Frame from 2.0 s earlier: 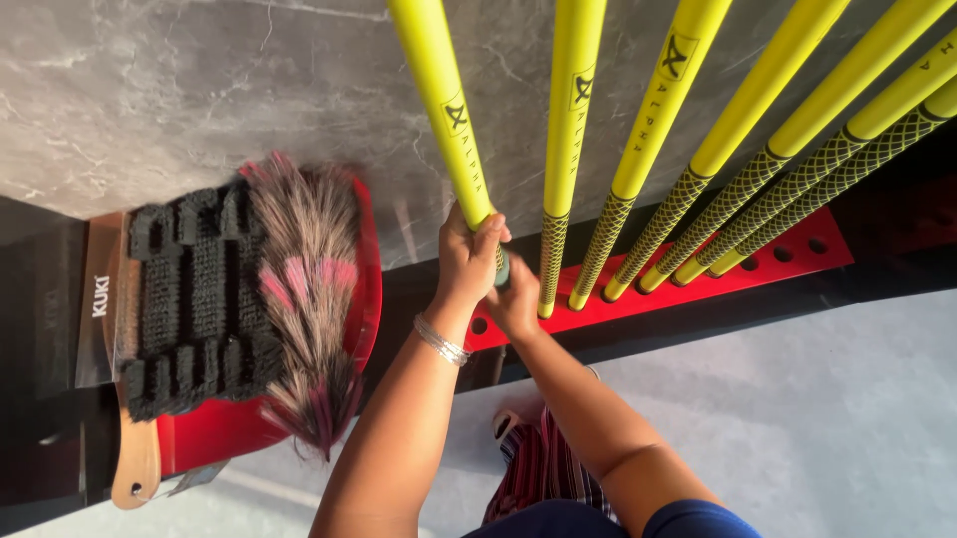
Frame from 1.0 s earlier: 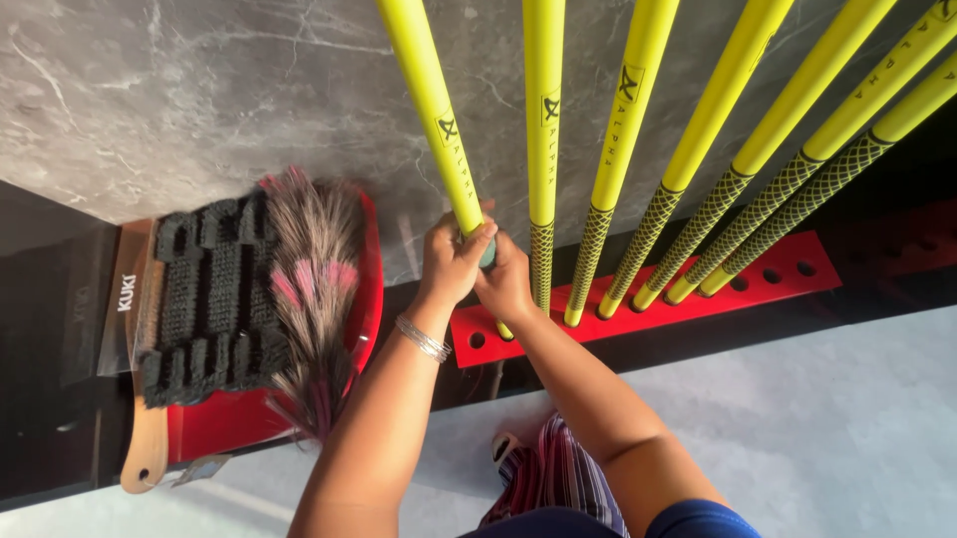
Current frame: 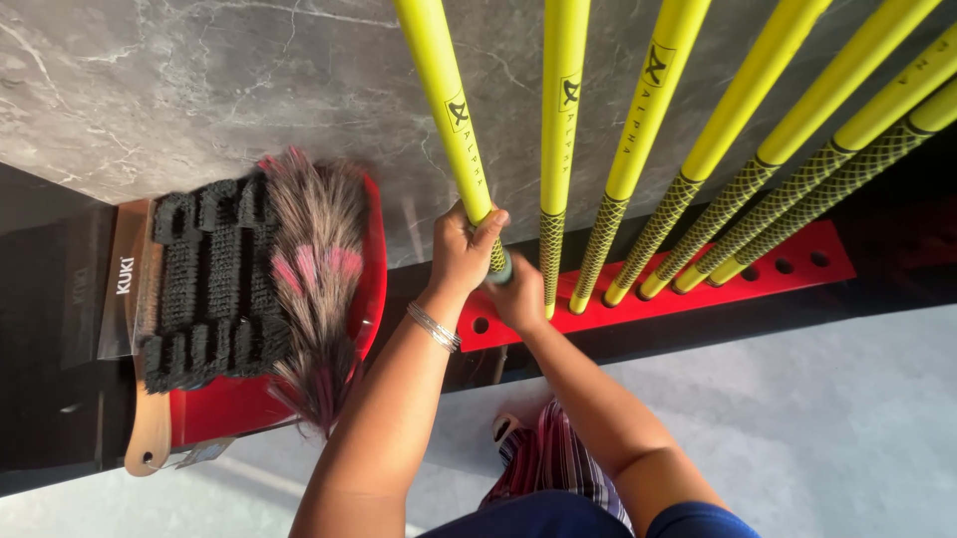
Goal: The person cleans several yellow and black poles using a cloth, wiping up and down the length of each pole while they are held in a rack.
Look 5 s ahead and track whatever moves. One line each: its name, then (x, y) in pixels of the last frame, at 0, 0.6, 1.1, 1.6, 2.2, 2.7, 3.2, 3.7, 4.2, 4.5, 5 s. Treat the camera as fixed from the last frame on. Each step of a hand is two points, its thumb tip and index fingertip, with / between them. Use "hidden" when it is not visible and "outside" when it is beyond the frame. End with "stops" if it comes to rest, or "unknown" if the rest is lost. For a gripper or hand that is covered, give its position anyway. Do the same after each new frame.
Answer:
green cloth: (501, 273) (502, 299) (502, 274) (510, 285) (512, 275) (505, 285) (498, 187) (492, 197) (432, 4) (458, 129) (495, 205)
yellow and black pole: (458, 112) (462, 127) (471, 112) (485, 111) (471, 126) (478, 117) (496, 119) stops
left hand: (505, 214)/(499, 216) (511, 214)/(496, 224) (515, 213)/(502, 214) (503, 208)/(502, 186) (500, 199)/(499, 181) (509, 204)/(505, 184) (474, 182)/(482, 144) (450, 171)/(474, 130) (466, 199)/(505, 187) (445, 189)/(490, 177) (421, 146)/(469, 113)
right hand: (480, 279)/(495, 259) (486, 298)/(495, 282) (478, 276)/(499, 252) (488, 284)/(499, 267) (507, 304)/(508, 236) (503, 286)/(512, 257) (479, 203)/(490, 163) (476, 206)/(489, 162) outside (446, 123)/(463, 55) (478, 202)/(495, 166)

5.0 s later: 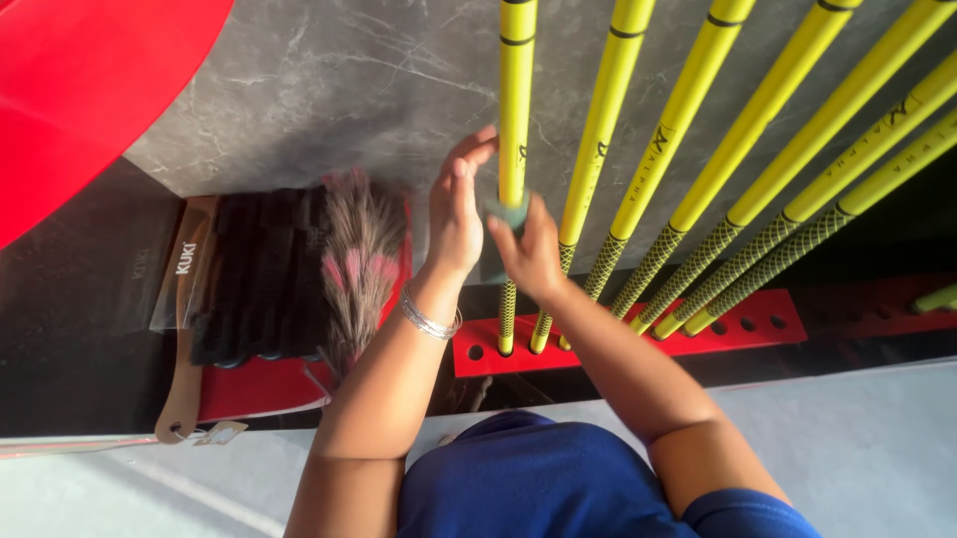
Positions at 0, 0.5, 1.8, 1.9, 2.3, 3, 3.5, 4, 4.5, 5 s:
green cloth: (505, 220) (497, 192) (481, 172) (477, 186) (486, 255) (568, 4) (557, 164) (609, 88) (572, 204) (579, 181)
yellow and black pole: (513, 152) (506, 142) (493, 129) (494, 132) (483, 151) (486, 144) (527, 163) stops
yellow and black pole: (595, 149) (595, 149) (595, 149) (595, 149) (595, 149) (558, 133) (570, 132) (604, 161) stops
left hand: (455, 163)/(491, 143) (489, 113)/(488, 76) (484, 111)/(490, 79) (485, 113)/(489, 81) (474, 116)/(476, 82) (481, 88)/(449, 20) outside outside outside outside
right hand: (491, 216)/(507, 188) (478, 199)/(498, 162) (509, 119)/(496, 138) (505, 148)/(498, 159) (512, 212)/(501, 218) (549, 12)/outside (542, 172)/(574, 141) (599, 97)/(612, 61) (564, 203)/(577, 172) (608, 123)/(584, 83)

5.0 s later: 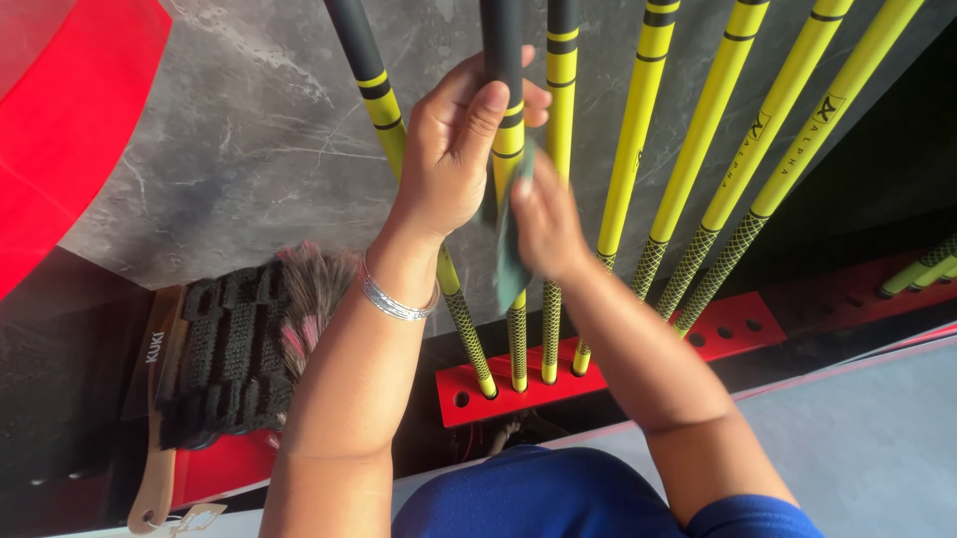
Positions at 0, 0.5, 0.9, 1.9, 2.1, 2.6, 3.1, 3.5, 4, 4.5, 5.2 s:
green cloth: (510, 239) (505, 332) (494, 215) (507, 239) (509, 151) (506, 296) (498, 213) (500, 297) (490, 227) (499, 297) (486, 218)
yellow and black pole: (513, 224) (500, 240) (506, 233) (505, 230) (511, 229) (500, 227) (505, 222) (496, 229) (493, 220) stops
left hand: (500, 90)/(527, 57) (472, 92)/(509, 67) (495, 96)/(510, 68) (497, 89)/(495, 63) (515, 90)/(506, 71) (491, 84)/(487, 72) (488, 73)/(506, 76) (473, 81)/(497, 88) (477, 75)/(479, 69) (476, 81)/(475, 80) (476, 82)/(485, 79)
right hand: (523, 189)/(502, 158) (523, 295)/(496, 290) (511, 192)/(512, 155) (487, 241)/(500, 215) (486, 161)/(499, 121) (494, 300)/(504, 276) (486, 191)/(491, 164) (489, 299)/(498, 278) (470, 225)/(484, 204) (486, 299)/(493, 275) (468, 221)/(482, 188)

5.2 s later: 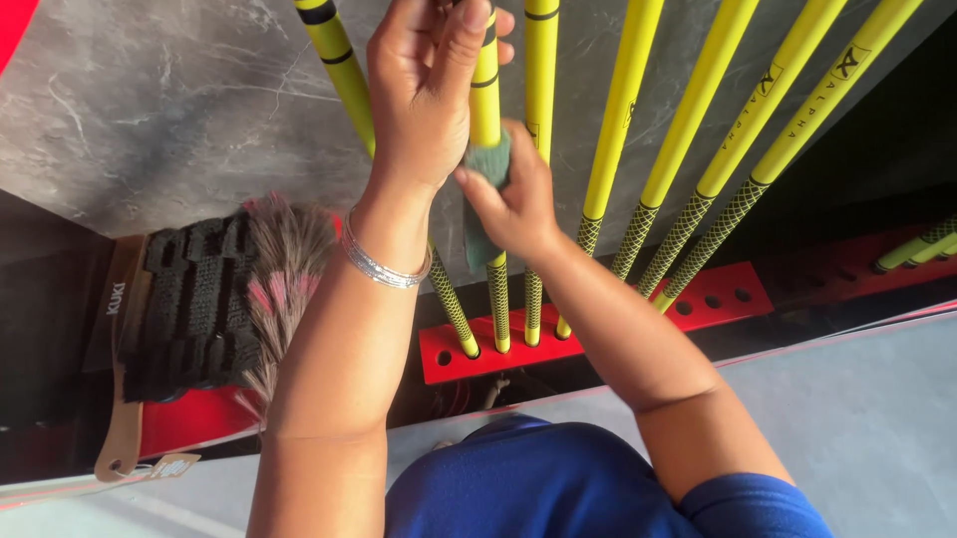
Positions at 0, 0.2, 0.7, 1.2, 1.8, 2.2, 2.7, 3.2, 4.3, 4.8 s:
green cloth: (484, 176) (489, 256) (491, 275) (491, 286) (480, 272) (495, 322) (493, 298) (500, 331) (497, 338) (482, 285)
yellow and black pole: (489, 182) (474, 186) (473, 185) (470, 182) (447, 186) (457, 196) (450, 184) (444, 180) (474, 192) (466, 181)
left hand: (476, 9)/(487, 6) (458, 28)/(469, 24) (496, 195)/(500, 193) (495, 190)/(498, 196) (470, 197)/(476, 201) (484, 200)/(489, 205) (477, 195)/(482, 200) (467, 200)/(472, 201) (479, 225)/(488, 225) (469, 211)/(477, 214)
right hand: (464, 179)/(481, 142) (472, 256)/(481, 231) (480, 274)/(489, 252) (479, 286)/(490, 264) (462, 281)/(474, 257) (478, 316)/(484, 300) (474, 303)/(492, 285) (480, 329)/(490, 312) (494, 343)/(503, 320) (466, 298)/(478, 277)

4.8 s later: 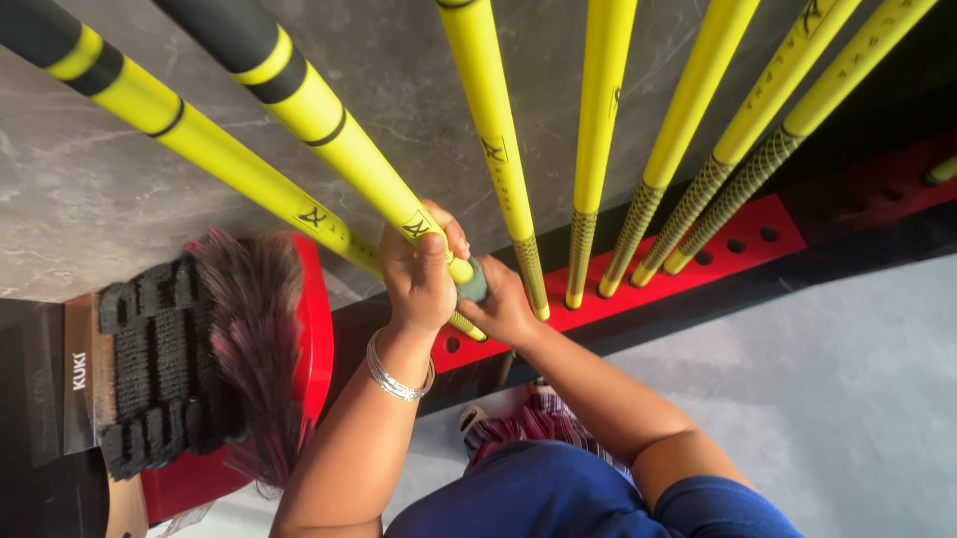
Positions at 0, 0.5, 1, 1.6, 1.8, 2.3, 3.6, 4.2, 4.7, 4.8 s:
green cloth: (473, 282) (495, 328) (564, 229) outside (471, 6) (479, 11) (469, 140) (461, 142) (465, 177) (475, 163)
yellow and black pole: (416, 227) (396, 201) (407, 180) (392, 169) stops
yellow and black pole: (498, 151) (498, 151) (498, 151) (459, 179) (473, 162) (464, 214) (492, 232) (494, 246) (478, 257) (479, 250)
left hand: (435, 237)/(449, 229) (415, 214)/(431, 209) (428, 183)/(436, 183) (368, 226)/(293, 171) (362, 78)/outside outside outside outside outside outside
right hand: (456, 300)/(466, 275) (480, 330)/(494, 306) (513, 266)/(529, 208) outside (430, 80)/(460, 20) (441, 57)/outside (453, 49)/outside (443, 45)/outside (465, 117)/(480, 54) (459, 83)/(469, 11)

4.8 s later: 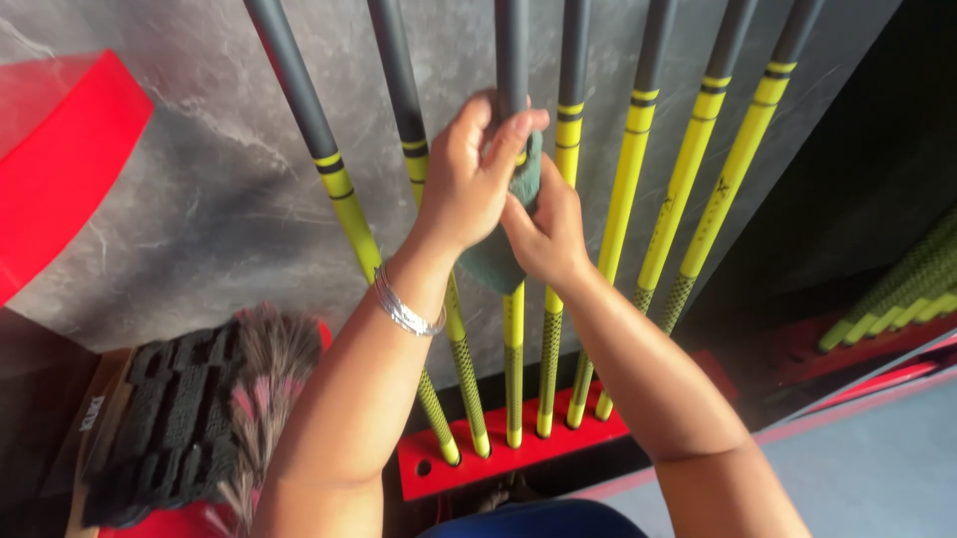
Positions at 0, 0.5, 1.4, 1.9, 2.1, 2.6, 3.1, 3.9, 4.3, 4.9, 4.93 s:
green cloth: (502, 239) (485, 310) (496, 288) (497, 340) (496, 330) (497, 309) (493, 278) (496, 330) (499, 335) (512, 291) (513, 283)
left hand: (522, 121)/(524, 111) (511, 122)/(522, 108) (544, 128)/(531, 121) (542, 128)/(523, 124) (545, 130)/(526, 129) (543, 126)/(528, 123) (541, 121)/(531, 118) (523, 221)/(520, 214) (527, 221)/(525, 223) stops
right hand: (499, 198)/(507, 168) (487, 283)/(496, 259) (500, 259)/(514, 236) (497, 327)/(509, 312) (497, 310)/(510, 287) (496, 295)/(507, 276) (496, 256)/(508, 228) (493, 317)/(509, 297) (492, 330)/(503, 311) (488, 305)/(504, 283) (488, 298)/(503, 277)

